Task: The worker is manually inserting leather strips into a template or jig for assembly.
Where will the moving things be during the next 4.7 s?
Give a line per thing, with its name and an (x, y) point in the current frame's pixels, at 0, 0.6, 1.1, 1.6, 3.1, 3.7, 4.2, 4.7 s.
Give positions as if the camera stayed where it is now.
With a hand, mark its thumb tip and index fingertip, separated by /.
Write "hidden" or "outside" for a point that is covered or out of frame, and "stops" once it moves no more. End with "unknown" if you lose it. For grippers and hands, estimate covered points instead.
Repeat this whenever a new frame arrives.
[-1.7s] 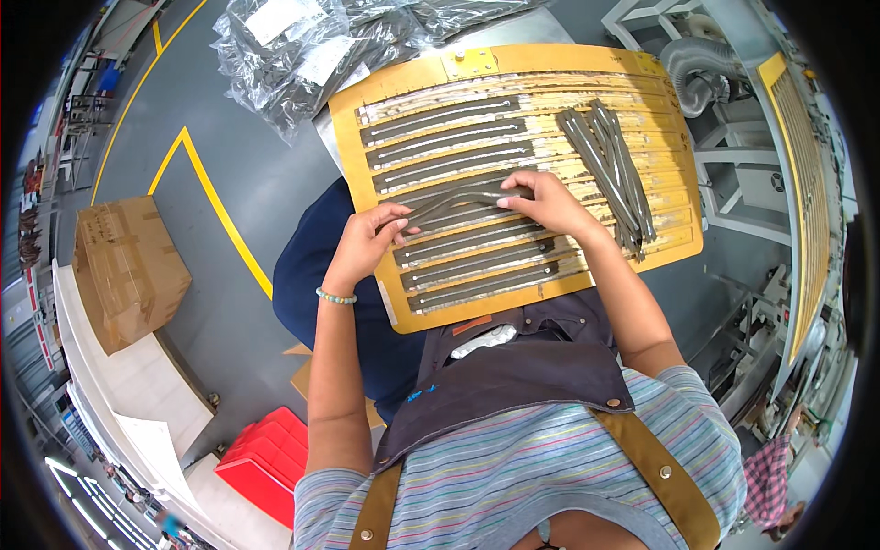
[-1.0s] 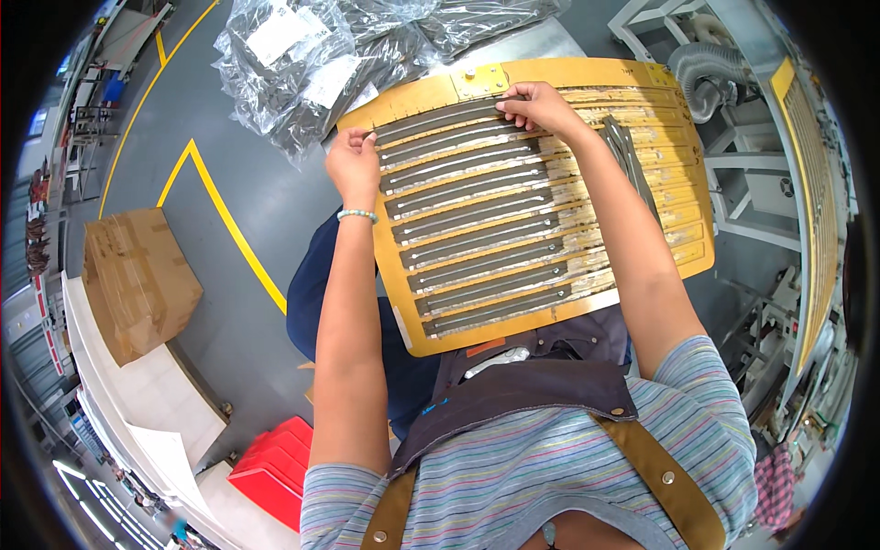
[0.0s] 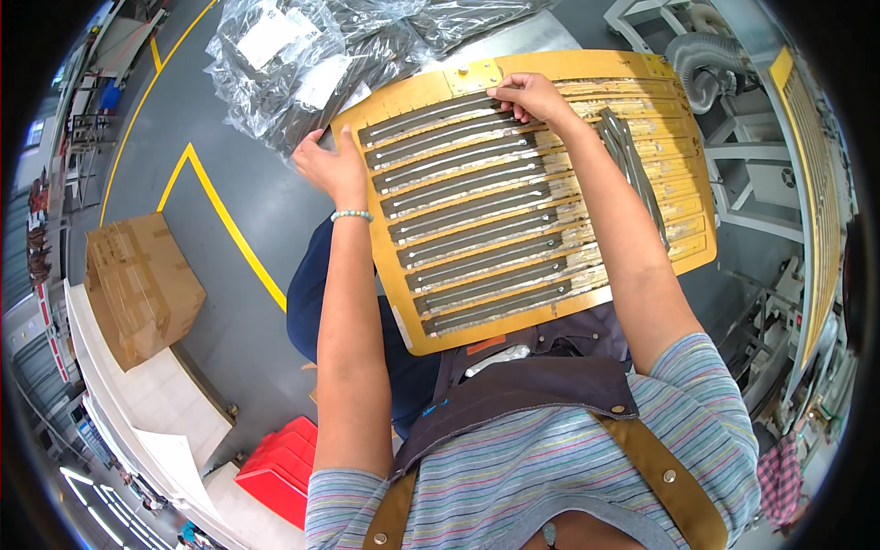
left hand: (346, 130)/(317, 133) (368, 129)/(321, 131) (370, 130)/(325, 132) (370, 131)/(324, 132) (484, 118)/(504, 102) (497, 119)/(510, 101) (431, 139)/(441, 119) (342, 204)/(324, 194)
right hand: (489, 95)/(497, 98) (487, 98)/(495, 98) (491, 96)/(500, 94) (489, 92)/(498, 90) (514, 94)/(516, 82) (541, 97)/(544, 94) (544, 97)/(543, 93) (634, 203)/(656, 172)

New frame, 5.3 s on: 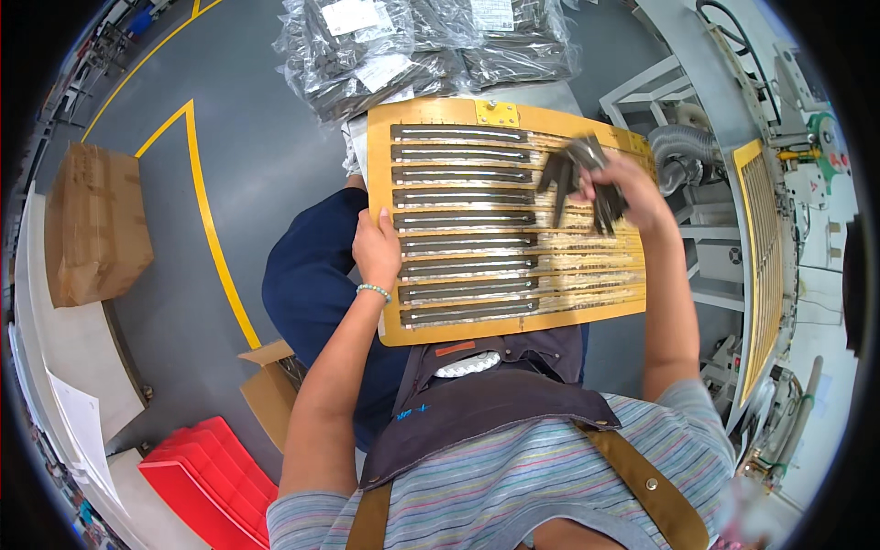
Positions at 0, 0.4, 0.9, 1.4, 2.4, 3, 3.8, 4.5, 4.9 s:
bundle of dark grey strips: (584, 179) (522, 118) (440, 60) (366, 22) stops
left hand: (384, 210)/(379, 217) (376, 217)/(369, 227) (385, 205)/(377, 217) (370, 235)/(362, 236) (380, 238)/(371, 251) (381, 238)/(372, 251) (508, 193)/(518, 181) (501, 200)/(511, 180) (512, 261)/(518, 238)
right hand: (595, 170)/(586, 167) (371, 5)/(372, 12) (730, 416)/(740, 437) (582, 245)/(576, 222) (535, 180)/(531, 169) (526, 170)/(522, 166) (531, 180)/(528, 174) (588, 254)/(595, 244) (581, 254)/(593, 239)

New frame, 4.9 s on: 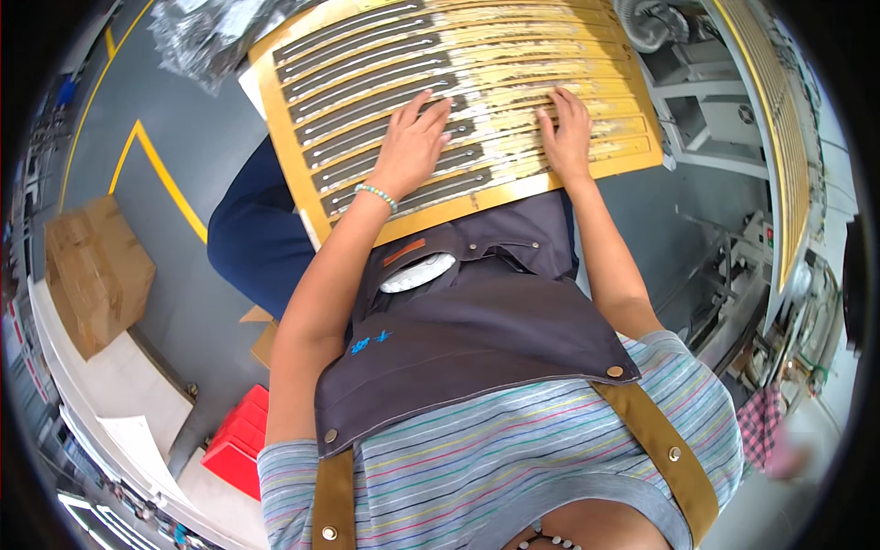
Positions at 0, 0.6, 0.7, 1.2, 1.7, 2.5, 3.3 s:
yellow slotted template board: (457, 99) (457, 99) (457, 99) (464, 107) (467, 116) (473, 127) (474, 113)
left hand: (449, 137)/(450, 110) (307, 180)/(311, 156) (289, 179)/(280, 161) (339, 184)/(302, 180) (334, 195)/(310, 182) (290, 212)/(276, 206) (276, 196)/(290, 194)
right hand: (542, 113)/(553, 93) (546, 111)/(557, 93) (544, 111)/(552, 93) (435, 202)/(413, 175) (404, 218)/(384, 195) (390, 244)/(365, 221) (646, 177)/(629, 156)

